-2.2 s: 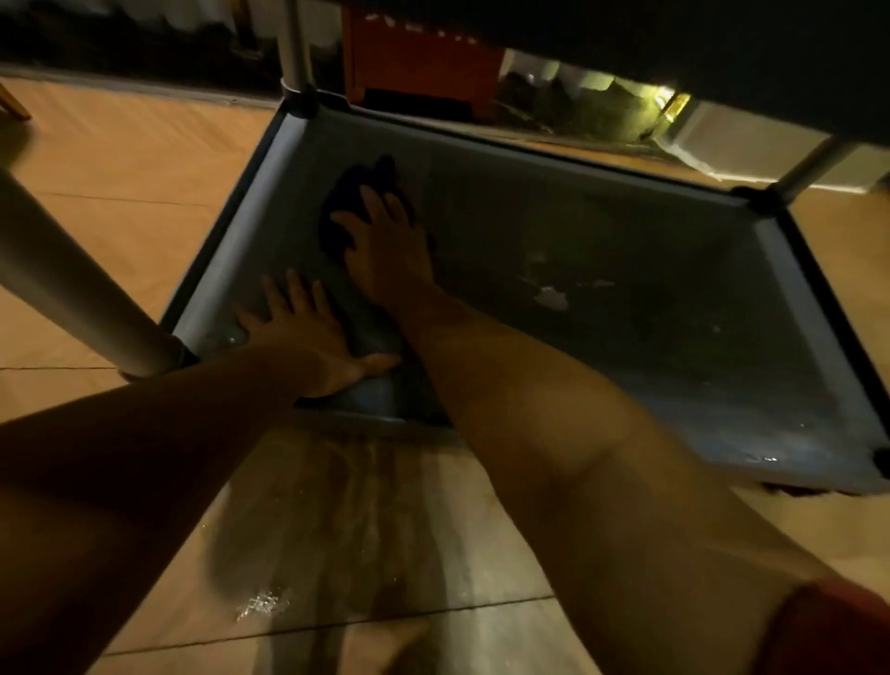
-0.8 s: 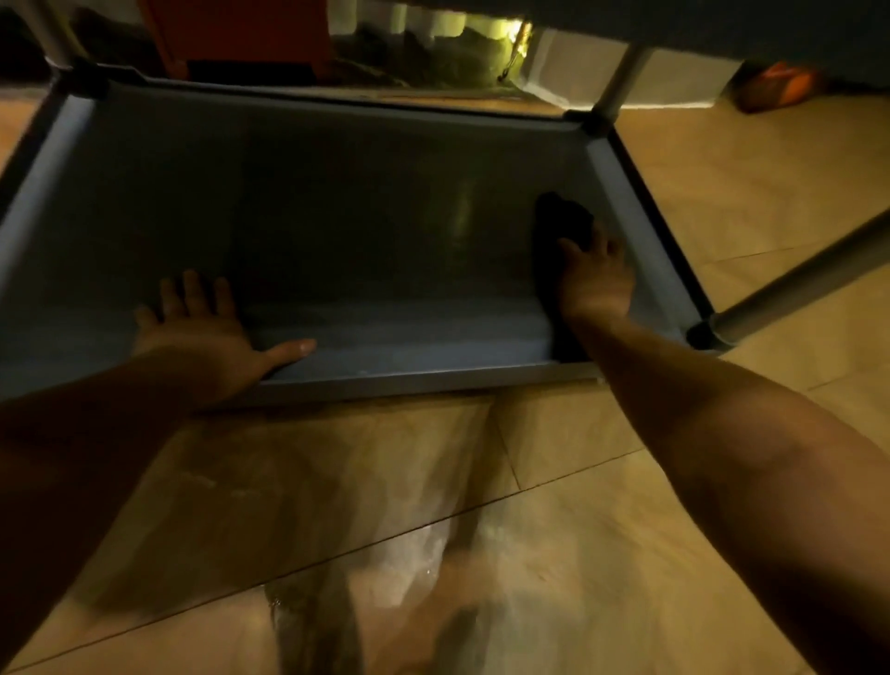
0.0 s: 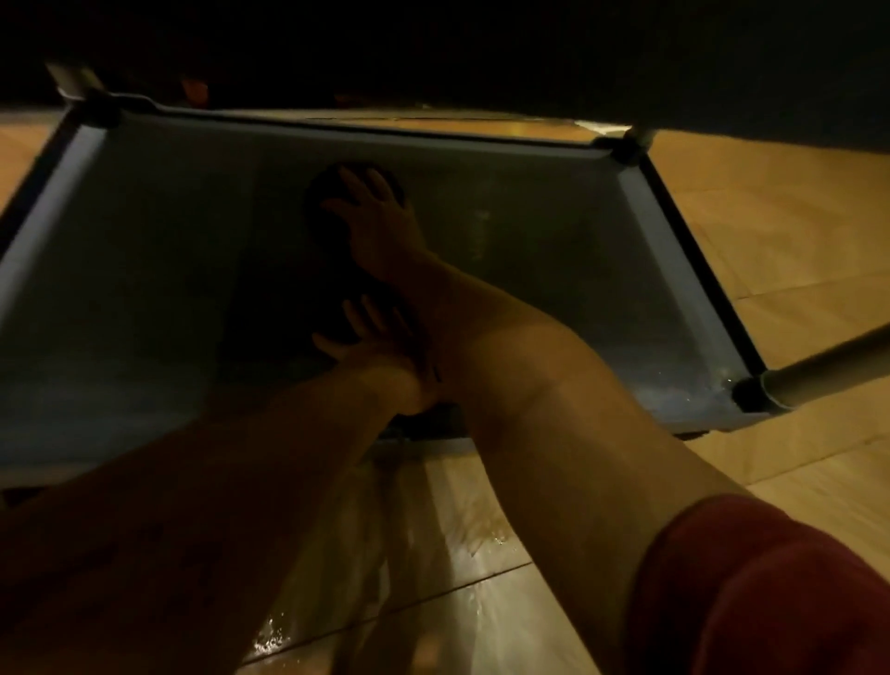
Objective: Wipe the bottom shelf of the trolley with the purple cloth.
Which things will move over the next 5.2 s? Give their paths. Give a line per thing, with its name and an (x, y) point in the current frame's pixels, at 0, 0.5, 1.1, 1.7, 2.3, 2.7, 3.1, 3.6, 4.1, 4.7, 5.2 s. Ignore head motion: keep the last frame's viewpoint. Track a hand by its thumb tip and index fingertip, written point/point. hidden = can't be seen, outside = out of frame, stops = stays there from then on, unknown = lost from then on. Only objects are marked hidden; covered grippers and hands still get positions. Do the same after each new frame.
purple cloth: (353, 203) (622, 220) (661, 331) (656, 375) (632, 350) (394, 355) (408, 354) (402, 360) (102, 374) outside (321, 426)
left hand: (438, 373)/(387, 308) (461, 389)/(385, 302) (457, 402)/(386, 311) (445, 434)/(389, 329) (303, 414)/(278, 351) (310, 406)/(281, 348) (199, 427)/(151, 374) (52, 531)/outside outside outside (247, 477)/(222, 400)
right hand: (347, 239)/(324, 208) (609, 234)/(621, 218) (636, 311)/(669, 288) (653, 360)/(696, 370) (611, 331)/(651, 297) (359, 354)/(371, 292) (378, 361)/(418, 311) (389, 386)/(425, 334) (82, 408)/(104, 341) (39, 448)/(9, 401) (324, 439)/(338, 393)

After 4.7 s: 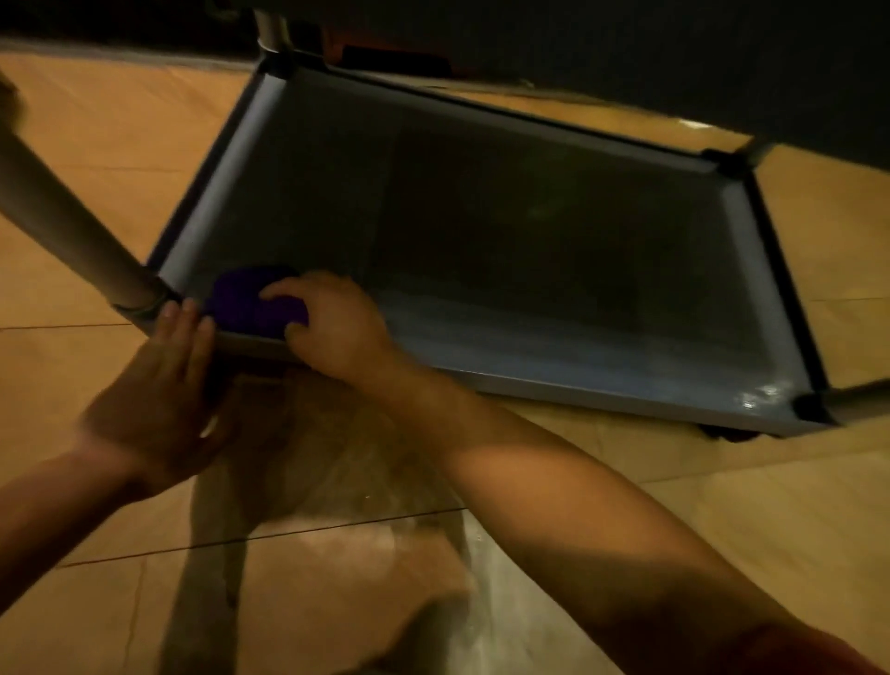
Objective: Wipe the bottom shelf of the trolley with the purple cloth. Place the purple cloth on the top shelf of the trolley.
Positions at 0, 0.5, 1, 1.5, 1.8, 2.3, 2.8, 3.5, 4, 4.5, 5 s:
purple cloth: (259, 302) (487, 342) (591, 357) (718, 377) (741, 368) (796, 503) hidden hidden hidden hidden hidden
left hand: (233, 424)/(216, 319) (436, 369)/(408, 313) (511, 376)/(463, 306) (509, 376)/(464, 311) (511, 377)/(466, 312) (817, 462)/(781, 505) unknown
right hand: (297, 325)/(274, 289) (493, 350)/(498, 320) (606, 372)/(609, 339) (739, 387)/(739, 349) (772, 370)/(778, 342) (811, 485)/(852, 465) unknown

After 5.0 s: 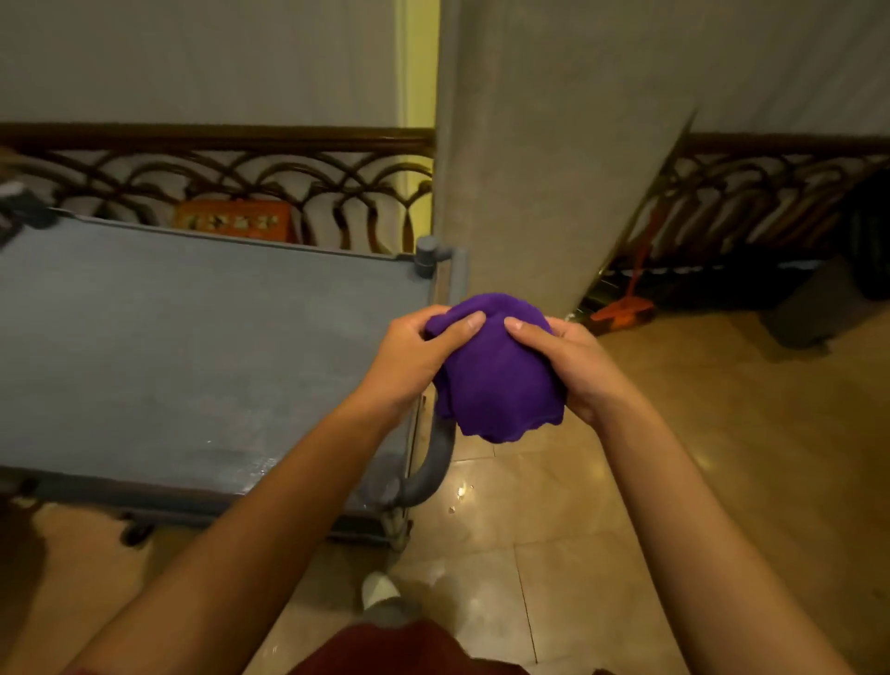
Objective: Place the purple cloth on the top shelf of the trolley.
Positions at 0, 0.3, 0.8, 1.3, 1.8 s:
purple cloth: (496, 367) (474, 320) (467, 319) (468, 329) (458, 335)
left hand: (482, 314)/(481, 314) (462, 290)/(447, 269) (441, 301)/(431, 298) (468, 326)/(412, 328) (486, 338)/(415, 333)
right hand: (501, 318)/(492, 322) (465, 270)/(457, 263) (456, 286)/(443, 288) (443, 306)/(414, 286) (484, 343)/(423, 325)

